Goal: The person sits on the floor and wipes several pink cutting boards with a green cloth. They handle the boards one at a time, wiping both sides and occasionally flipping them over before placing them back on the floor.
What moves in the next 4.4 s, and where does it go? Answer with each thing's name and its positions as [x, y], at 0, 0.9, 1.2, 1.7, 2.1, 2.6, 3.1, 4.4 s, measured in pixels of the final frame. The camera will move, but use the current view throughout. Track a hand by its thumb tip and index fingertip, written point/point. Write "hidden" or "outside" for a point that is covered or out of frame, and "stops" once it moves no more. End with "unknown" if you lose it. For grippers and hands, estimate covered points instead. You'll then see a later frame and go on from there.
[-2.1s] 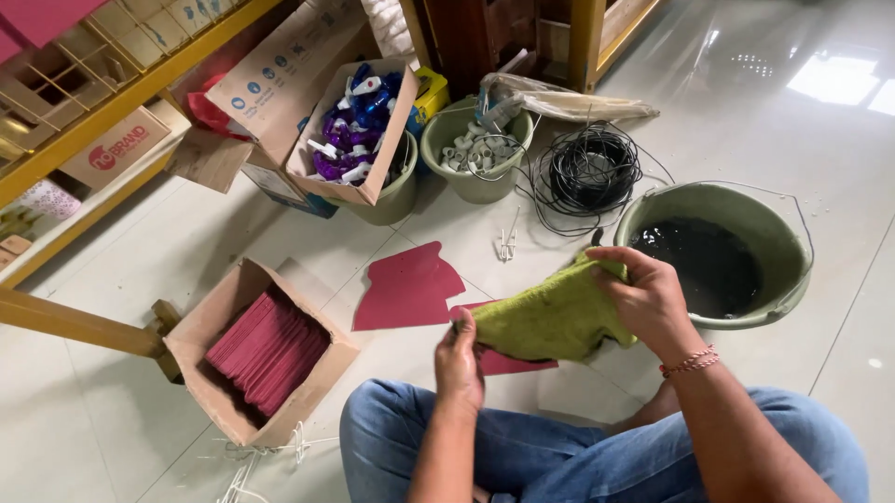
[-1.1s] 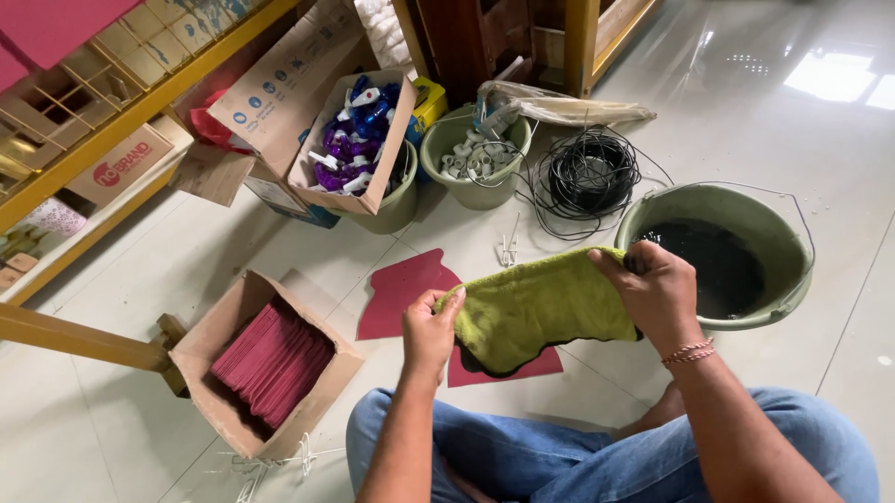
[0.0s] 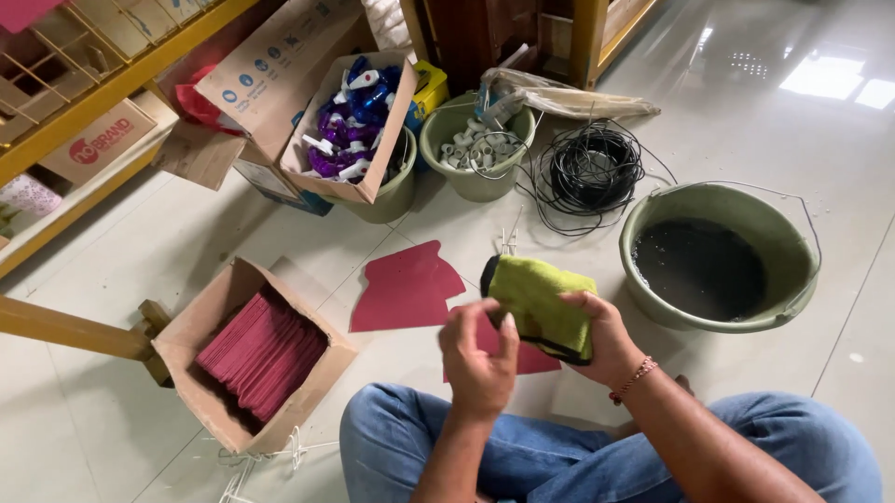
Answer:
green cloth: [540, 303] [501, 331] [511, 326] [514, 331] [513, 323] [490, 322] [484, 335] [518, 296]
left hand: [508, 319]/[497, 303] [464, 314]/[441, 293] [485, 322]/[492, 323] [500, 356]/[503, 316] [497, 362]/[506, 343] [483, 312]/[474, 310] [482, 323]/[470, 317] [493, 349]/[487, 308]
right hand: [557, 292]/[541, 292] [526, 339]/[543, 294] [516, 321]/[553, 313] [528, 313]/[547, 316] [525, 328]/[535, 303] [483, 377]/[464, 348] [471, 380]/[488, 325] [519, 321]/[508, 300]

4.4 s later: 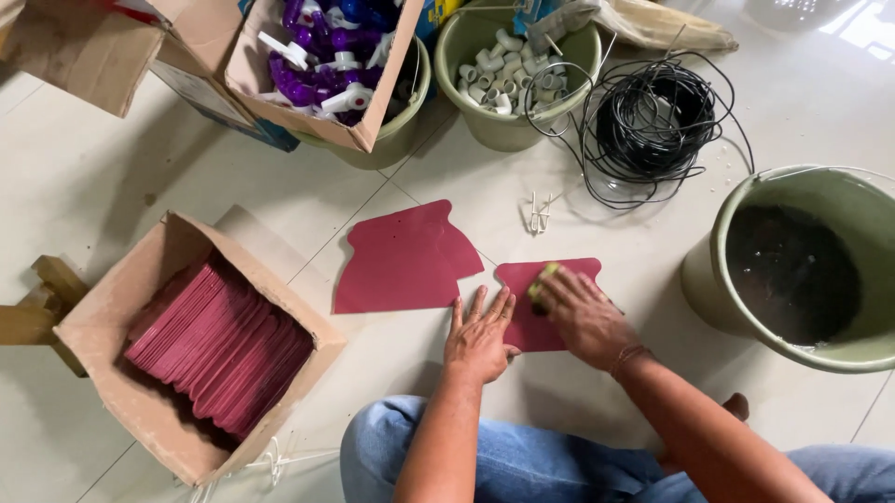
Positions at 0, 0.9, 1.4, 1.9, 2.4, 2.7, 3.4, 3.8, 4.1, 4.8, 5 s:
green cloth: [548, 284] [562, 301] [544, 260] [573, 258] [557, 301] [541, 306] [559, 282] [538, 308] [512, 323] [536, 322] [540, 317]
pink cutting board: [545, 310] [545, 310] [545, 310] [545, 310] [545, 310] [571, 299] [556, 298] [555, 307] [560, 307] [559, 297] [561, 290]
left hand: [519, 350]/[510, 297] [522, 351]/[511, 296] [503, 341]/[508, 309] [512, 344]/[507, 311] [522, 347]/[505, 311] [514, 340]/[506, 315] [507, 340]/[503, 315] [483, 321]/[492, 293] [475, 318]/[492, 294] [500, 302]/[474, 272] [501, 312]/[467, 262]
right hand: [548, 315]/[534, 287] [555, 339]/[541, 308] [525, 284]/[522, 255] [557, 283]/[559, 253] [553, 332]/[539, 302] [534, 340]/[519, 310] [544, 306]/[536, 275] [530, 341]/[514, 307] [511, 359]/[483, 330] [526, 349]/[509, 319] [529, 342]/[509, 316]

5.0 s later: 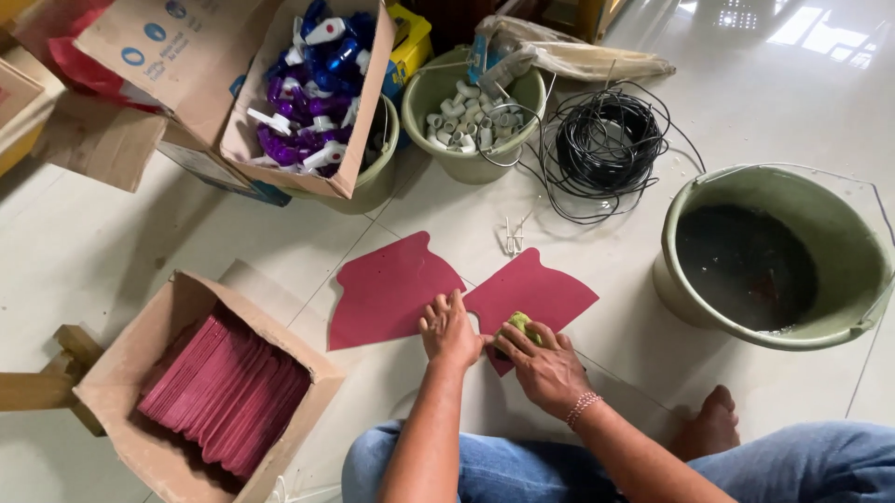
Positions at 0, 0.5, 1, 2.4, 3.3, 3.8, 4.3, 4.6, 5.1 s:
green cloth: [517, 333] [641, 313] [631, 321] [631, 321] [631, 321] [631, 321] [631, 321] [631, 321] [628, 295]
pink cutting board: [529, 303] [522, 311] [518, 290] [566, 270] [531, 278] [528, 290] [534, 285] [533, 297] [532, 303]
left hand: [491, 336]/[455, 291] [494, 341]/[464, 301] [464, 305]/[447, 281] [496, 280]/[501, 281] [472, 277]/[499, 250] [506, 298]/[497, 268] [490, 264]/[503, 260] [498, 273]/[512, 270] [522, 283]/[509, 264]
right hand: [518, 361]/[497, 338] [569, 310]/[586, 281] [557, 299]/[566, 283] [632, 259]/[632, 258] [545, 325]/[527, 318] [543, 333]/[518, 336] [541, 353]/[506, 341] [503, 386]/[488, 352] [594, 321]/[617, 289]

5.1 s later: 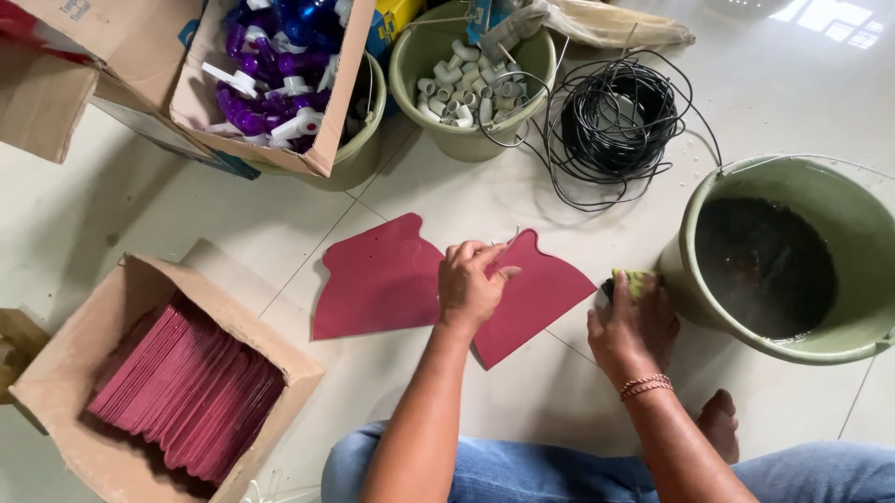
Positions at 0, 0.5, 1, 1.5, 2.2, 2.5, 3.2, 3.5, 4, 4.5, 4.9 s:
green cloth: [635, 291] [628, 280] [546, 239] [538, 263] [542, 286] [547, 302] [565, 315] [563, 271] [552, 308] [559, 321] [609, 276]
pink cutting board: [529, 295] [527, 284] [524, 282] [524, 282] [524, 282] [524, 282] [524, 282] [524, 282] [524, 282] [532, 289] [530, 259]
left hand: [518, 271]/[504, 249] [518, 310]/[507, 293] [513, 331]/[511, 307] [507, 334]/[507, 322] [512, 340]/[509, 310] [523, 339]/[508, 311] [520, 338]/[511, 308] [518, 342]/[512, 310] [514, 339]/[511, 309] [501, 270]/[514, 236] [486, 258]/[487, 260]
right hand: [593, 312]/[618, 278] [623, 302]/[633, 268] [557, 275]/[528, 247] [520, 307]/[502, 275] [552, 322]/[509, 286] [552, 337]/[516, 303] [564, 336]/[538, 302] [555, 291]/[532, 259] [543, 335]/[518, 302] [550, 343]/[521, 315] [594, 294]/[563, 251]

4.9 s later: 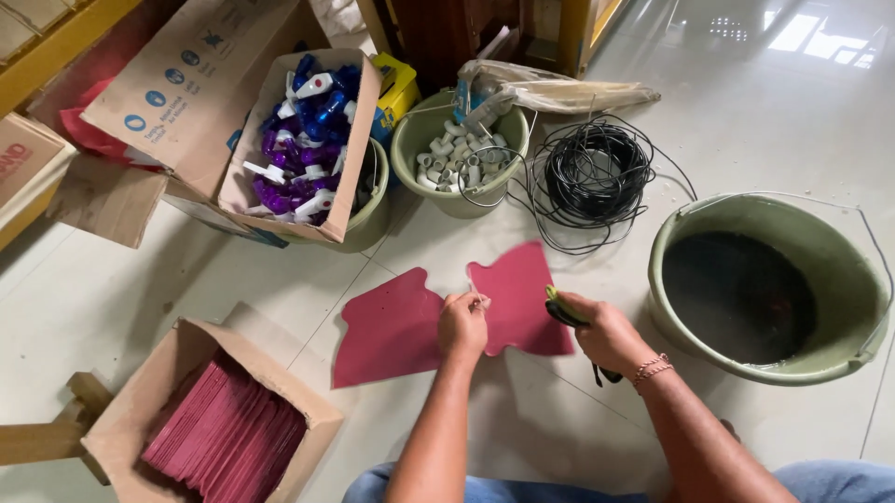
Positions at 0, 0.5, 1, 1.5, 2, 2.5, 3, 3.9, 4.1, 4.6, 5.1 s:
green cloth: [564, 310] [534, 328] [556, 291] [518, 281] [547, 370] [570, 421] [555, 400] [555, 401] [556, 402] [560, 396] [560, 395]
pink cutting board: [519, 300] [513, 308] [503, 310] [514, 316] [524, 309] [525, 301] [536, 310] [516, 302] [520, 295] [520, 283] [512, 286]
left hand: [485, 303]/[487, 304] [501, 344]/[498, 338] [504, 343]/[501, 339] [490, 350]/[501, 339] [502, 338]/[504, 336] [490, 307]/[492, 303] [502, 284]/[510, 289] [486, 272]/[496, 271] [482, 270]/[497, 266] [474, 265]/[478, 246] [443, 329]/[375, 315]
right hand: [583, 330]/[551, 292] [546, 363]/[517, 336] [553, 324]/[529, 291] [517, 304]/[488, 286] [570, 400]/[527, 383] [607, 424]/[564, 417] [588, 420]/[551, 421] [588, 416]/[555, 423] [591, 418]/[561, 428] [596, 411]/[545, 410] [598, 404]/[551, 408]

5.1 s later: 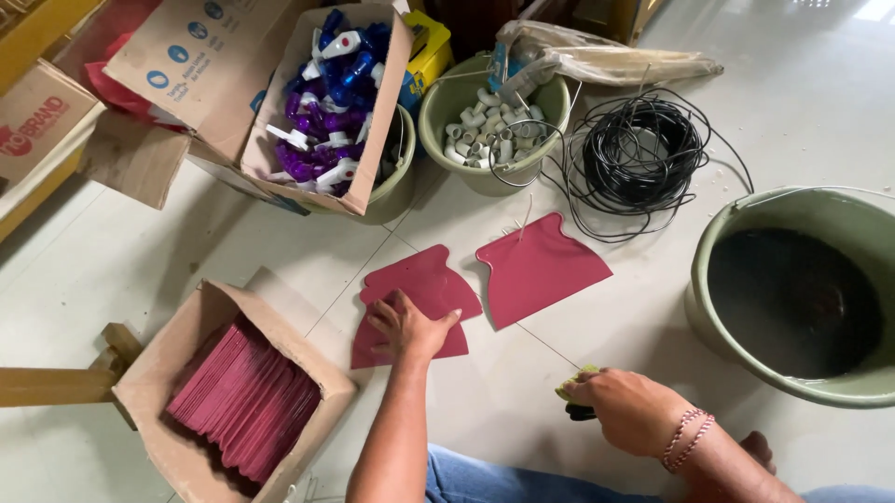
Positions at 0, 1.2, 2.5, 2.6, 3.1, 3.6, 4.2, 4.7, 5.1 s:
green cloth: [579, 390] [619, 447] [581, 349] [584, 348] [611, 317] [590, 339] [597, 326] [559, 336] [549, 338]
pink cutting board: [406, 321] [565, 391] stops
left hand: [461, 311]/[392, 292] [603, 495]/[582, 469] [543, 404]/[518, 362] [542, 408]/[525, 348] [542, 408]/[520, 347] [541, 403]/[521, 346] [544, 399]/[512, 340] [513, 399]/[505, 346] [526, 404]/[506, 345]
right hand: [620, 404]/[568, 402] [631, 458]/[598, 383] [605, 389]/[562, 356] [600, 395]/[571, 355] [615, 354]/[594, 315] [585, 375]/[561, 338] [599, 360]/[579, 326] [551, 400]/[535, 339] [547, 401]/[525, 349]

